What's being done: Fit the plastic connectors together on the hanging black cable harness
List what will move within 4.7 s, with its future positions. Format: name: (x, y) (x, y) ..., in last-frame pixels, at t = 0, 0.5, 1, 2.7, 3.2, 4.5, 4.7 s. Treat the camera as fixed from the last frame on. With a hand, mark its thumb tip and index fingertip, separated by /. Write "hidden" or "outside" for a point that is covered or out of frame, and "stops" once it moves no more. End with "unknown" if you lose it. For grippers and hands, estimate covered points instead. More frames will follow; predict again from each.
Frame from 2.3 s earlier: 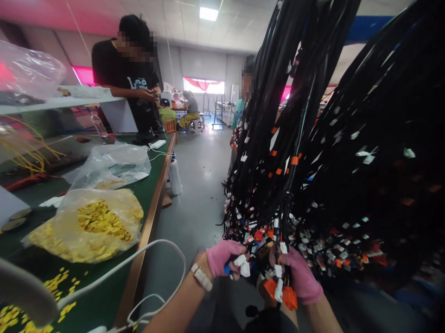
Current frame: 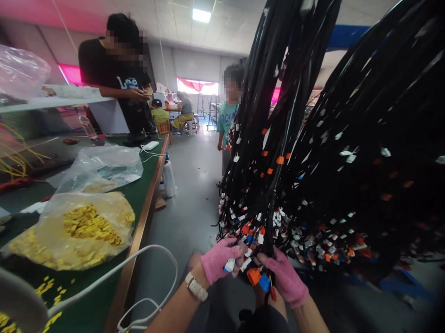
left hand: (247, 247)/(246, 253) (249, 257)/(252, 257) (246, 256)/(247, 253) (227, 233)/(229, 240) (233, 238)/(232, 243) (250, 251)/(253, 257) (259, 259)/(257, 263)
right hand: (261, 255)/(256, 246) (263, 257)/(261, 246) (265, 251)/(258, 242) (270, 257)/(264, 248) (262, 260)/(253, 247) (261, 266)/(261, 253) (268, 252)/(270, 242)

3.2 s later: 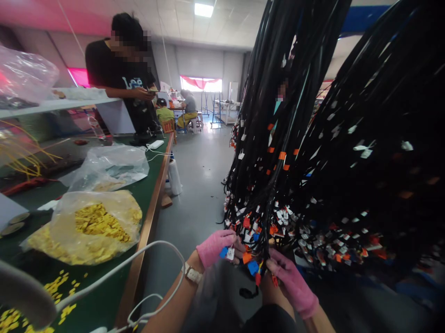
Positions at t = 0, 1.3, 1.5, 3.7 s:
black cable harness with colored connectors: (266, 226) (268, 227) (270, 226) (278, 232)
left hand: (239, 237)/(238, 242) (257, 251)/(260, 256) (266, 259)/(264, 262) (248, 250)/(256, 272)
right hand: (269, 260)/(259, 247) (268, 266)/(268, 253) (276, 252)/(277, 241) (299, 292)/(293, 271)

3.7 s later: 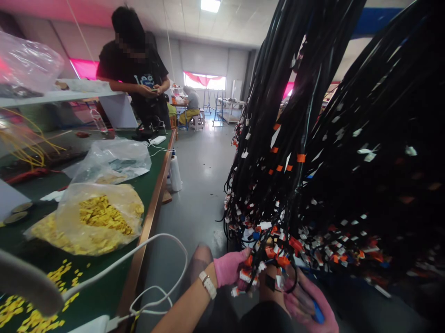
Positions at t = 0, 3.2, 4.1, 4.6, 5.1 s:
black cable harness with colored connectors: (278, 231) (274, 228) (271, 223) stops
small yellow plastic clips: hidden (112, 219) hidden hidden (241, 305)
left hand: (249, 248)/(255, 269) (110, 218)/(113, 216) unknown
right hand: (297, 290)/(292, 270) (265, 257)/(259, 260) (270, 251)/(265, 246) (268, 252)/(264, 244) (264, 260)/(262, 248)

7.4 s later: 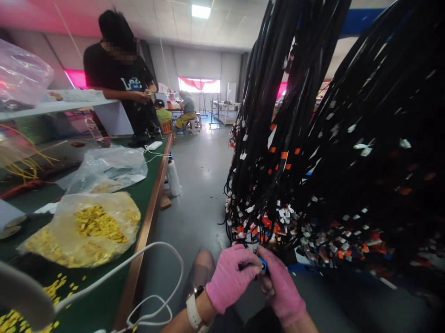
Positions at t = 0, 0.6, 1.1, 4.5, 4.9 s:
left hand: (257, 268)/(262, 272) (254, 270)/(256, 262) (251, 274)/(248, 275) (247, 256)/(252, 258) (249, 258)/(249, 252)

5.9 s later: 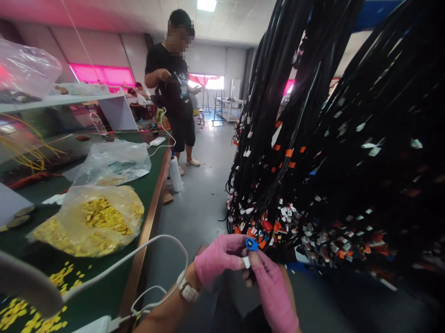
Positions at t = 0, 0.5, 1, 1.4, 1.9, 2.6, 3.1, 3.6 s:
black cable harness with colored connectors: (268, 220) (261, 219) (262, 219) (261, 213) (264, 219) (268, 218) stops
left hand: (252, 267)/(257, 252) (247, 247)/(242, 251) (240, 243)/(239, 252) (235, 233)/(236, 242) (231, 223)/(231, 234) (236, 234)/(236, 242) (233, 234)/(237, 229) (232, 250)/(243, 231)
right hand: (252, 252)/(243, 261) (229, 265)/(229, 268) (262, 244)/(256, 240) (254, 221)/(259, 213) (267, 228)/(258, 235) (276, 228)/(279, 241) (281, 232)/(271, 229) (280, 239)/(271, 250)

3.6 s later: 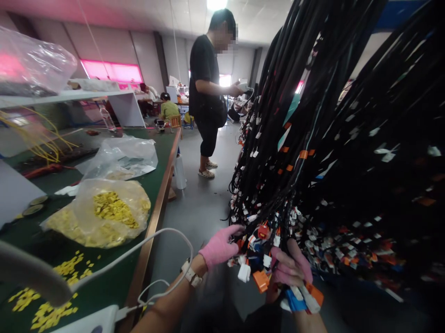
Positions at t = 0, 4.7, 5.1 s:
left hand: (236, 249)/(248, 231) (247, 250)/(251, 236) (250, 255)/(254, 247)

